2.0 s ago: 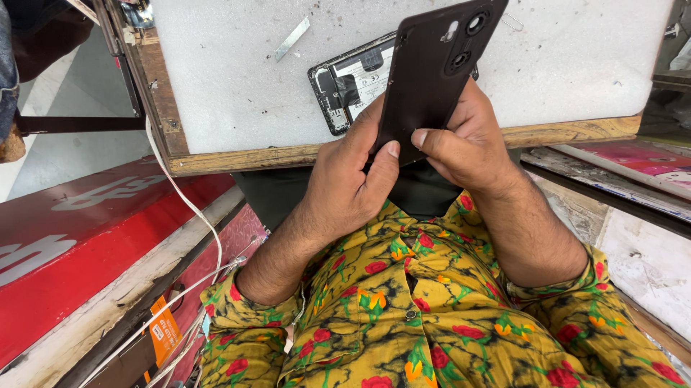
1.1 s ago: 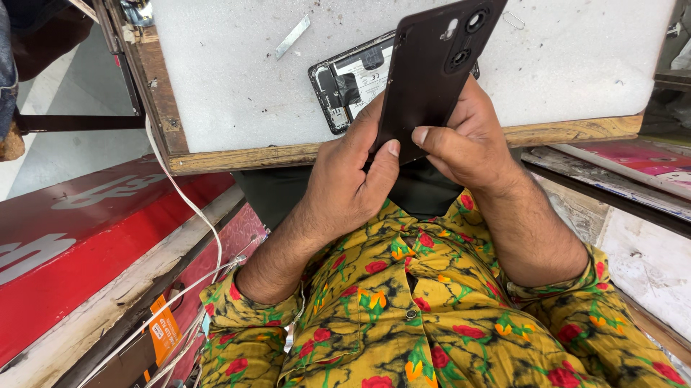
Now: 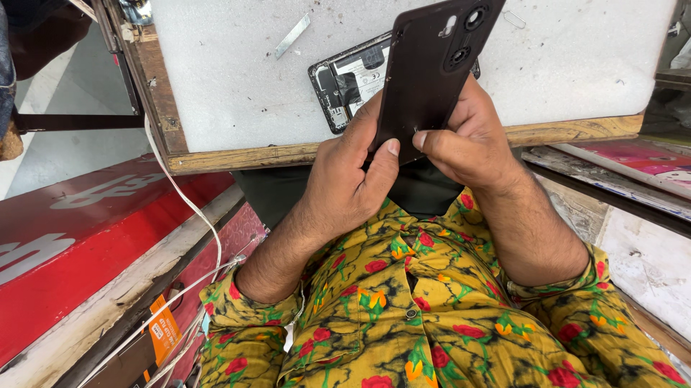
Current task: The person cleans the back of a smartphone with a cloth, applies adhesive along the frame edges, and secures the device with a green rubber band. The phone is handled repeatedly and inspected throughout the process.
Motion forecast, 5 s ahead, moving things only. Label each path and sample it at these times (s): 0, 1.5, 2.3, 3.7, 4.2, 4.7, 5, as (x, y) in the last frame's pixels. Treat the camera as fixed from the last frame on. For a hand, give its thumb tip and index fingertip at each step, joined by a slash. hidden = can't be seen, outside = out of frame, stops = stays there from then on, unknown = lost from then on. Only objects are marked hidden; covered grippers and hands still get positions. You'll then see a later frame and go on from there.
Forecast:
dark phone back cover: (431, 73) (353, 68) (421, 136) (358, 143) (356, 145) (358, 151) (358, 154)
left hand: (392, 145)/(388, 80) (347, 147)/(341, 106) (362, 154)/(361, 112) (379, 148)/(381, 152) (377, 150)/(378, 151) (379, 153)/(381, 156) (380, 155)/(383, 157)
right hand: (426, 139)/(413, 79) (405, 153)/(406, 144) (477, 111)/(505, 61) (437, 130)/(418, 120) (443, 129)/(421, 117) (444, 130)/(421, 121) (441, 135)/(422, 125)

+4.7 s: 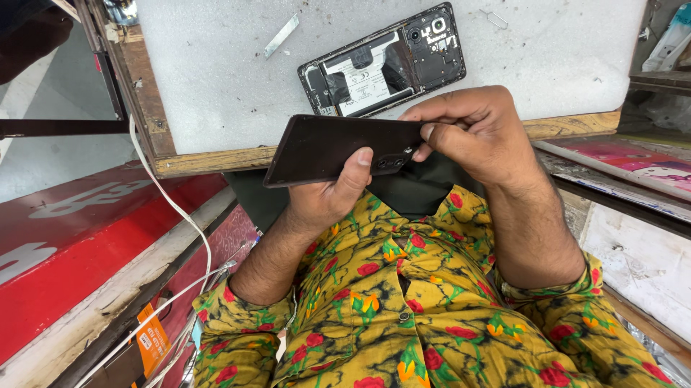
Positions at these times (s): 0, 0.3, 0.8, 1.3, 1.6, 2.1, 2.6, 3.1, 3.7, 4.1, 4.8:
dark phone back cover: (345, 150) (346, 153) (347, 149) (343, 141) (346, 139) (350, 135) (337, 124) (343, 129) (344, 129) (350, 153) (350, 155)
left hand: (367, 151)/(369, 155) (368, 154)/(371, 155) (370, 153)/(370, 159) (363, 150)/(366, 150) (368, 148)/(370, 154) (370, 145)/(370, 131) (354, 136)/(358, 133) (361, 142)/(362, 143) (364, 143)/(365, 143) (366, 157)/(371, 150) (366, 157)/(371, 156)
right hand: (431, 128)/(409, 119) (428, 133)/(409, 123) (431, 130)/(411, 120) (423, 128)/(404, 117) (425, 126)/(420, 113) (430, 127)/(420, 107) (478, 106)/(471, 110) (433, 119)/(428, 108) (435, 128)/(431, 115) (441, 126)/(427, 119) (446, 130)/(429, 119)

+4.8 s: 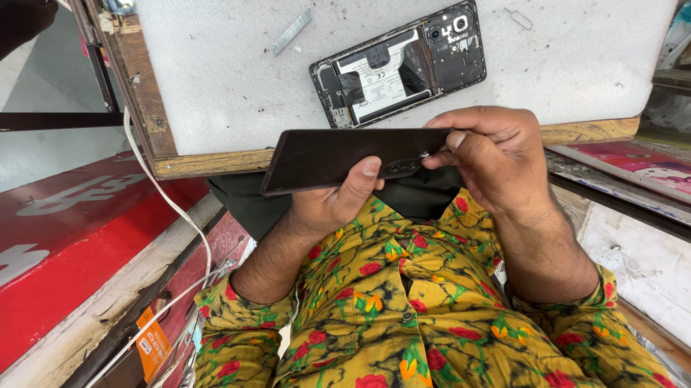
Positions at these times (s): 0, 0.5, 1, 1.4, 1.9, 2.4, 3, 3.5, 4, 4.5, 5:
dark phone back cover: (356, 157) (355, 154) (351, 153) (351, 158) (350, 152) (350, 149) (346, 137) (345, 139) (349, 144) (339, 129) (312, 114)
left hand: (374, 161)/(378, 160) (372, 157)/(376, 160) (369, 157)/(373, 156) (368, 159)/(371, 156) (367, 156)/(369, 152) (367, 154)/(370, 154) (358, 148)/(368, 146) (360, 146)/(367, 145) (367, 149)/(374, 151) (356, 144)/(356, 131) (322, 131)/(327, 132)
right hand: (454, 134)/(438, 123) (453, 134)/(435, 122) (447, 137)/(431, 121) (454, 135)/(434, 124) (452, 133)/(431, 119) (452, 133)/(431, 119) (453, 141)/(455, 115) (456, 142)/(460, 141) (442, 118)/(456, 115) (444, 151)/(453, 153) (436, 174)/(434, 167)

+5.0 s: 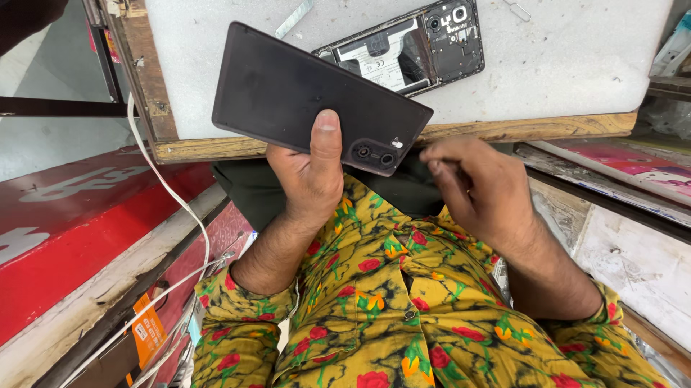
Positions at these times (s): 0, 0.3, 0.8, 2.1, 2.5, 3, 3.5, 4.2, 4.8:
dark phone back cover: (318, 102) (320, 102) (387, 100) (440, 113) (443, 115) (437, 112) (423, 107) (424, 107) (405, 103)
pink floral cloth: hidden hidden hidden outside outside (220, 184) (419, 168) (424, 160) hidden
left hand: (328, 119)/(332, 122) (327, 119)/(333, 124) (339, 138)/(346, 126) (366, 112)/(370, 105) outside (187, 114)/(172, 108) (427, 111)/(424, 91) (414, 118)/(422, 93) (390, 140)/(387, 128)
right hand: (440, 166)/(438, 160) (443, 139)/(441, 120) (490, 92)/(479, 105) (443, 116)/(408, 48) (502, 59)/(427, 14) (497, 65)/(396, 55) (473, 100)/(421, 50) (458, 131)/(434, 91) (383, 181)/(428, 156)

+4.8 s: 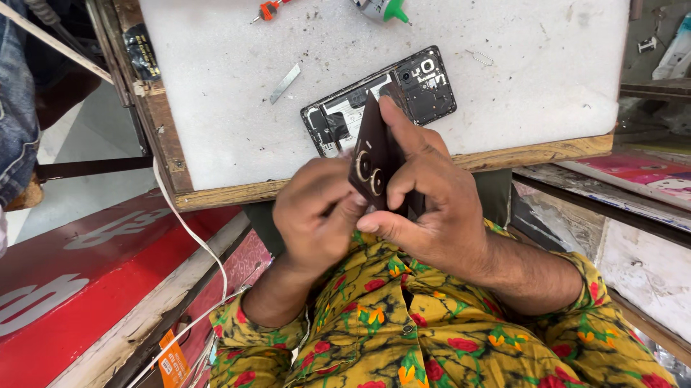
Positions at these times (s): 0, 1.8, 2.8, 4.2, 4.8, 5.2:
dark phone back cover: (376, 156) (412, 201) (415, 227) (301, 96) (377, 107) (374, 105)
pink floral cloth: hidden (302, 184) (176, 86) stops
left hand: (366, 190)/(363, 179) (276, 155)/(281, 127) (347, 248)/(419, 233) (322, 167)/(276, 95) (380, 157)/(375, 100) (382, 156)/(375, 98)
right hand: (363, 227)/(402, 201) (450, 213)/(415, 139) (523, 151)/(497, 148) (391, 175)/(388, 131) (453, 122)/(450, 87) (420, 128)/(423, 86)

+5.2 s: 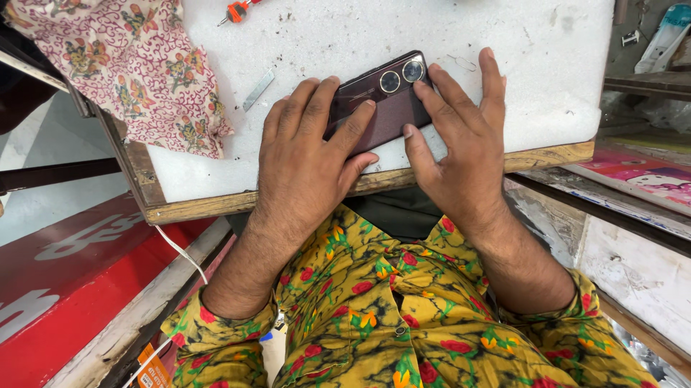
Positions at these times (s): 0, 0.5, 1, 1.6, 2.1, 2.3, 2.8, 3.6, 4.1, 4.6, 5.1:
dark phone back cover: (367, 108) (366, 107) (367, 109) (360, 121) (362, 130) (358, 143) (368, 190) (381, 213) (385, 269) (398, 212) (413, 193)
opened smartphone body: (366, 107) (366, 107) (366, 107) (366, 107) (366, 122) (363, 134) (374, 179) (387, 204) (394, 256) (407, 198) (421, 179)
left hand: (374, 162)/(368, 102) (372, 159)/(366, 104) (337, 172)/(332, 130) (344, 182)/(351, 142) (332, 177)/(319, 152) (333, 160)/(304, 134) (358, 201)/(336, 191) (335, 180)/(317, 187) (407, 180)/(378, 172) (341, 173)/(338, 177) (399, 210)/(393, 206)
right hand: (414, 131)/(418, 89) (402, 136)/(415, 92) (404, 137)/(418, 93) (375, 161)/(379, 97) (374, 172)/(361, 87) (372, 175)/(364, 104) (393, 180)/(405, 165) (387, 225)/(400, 203) (381, 243)/(386, 222) (424, 205)/(425, 200) (439, 187)/(411, 150)

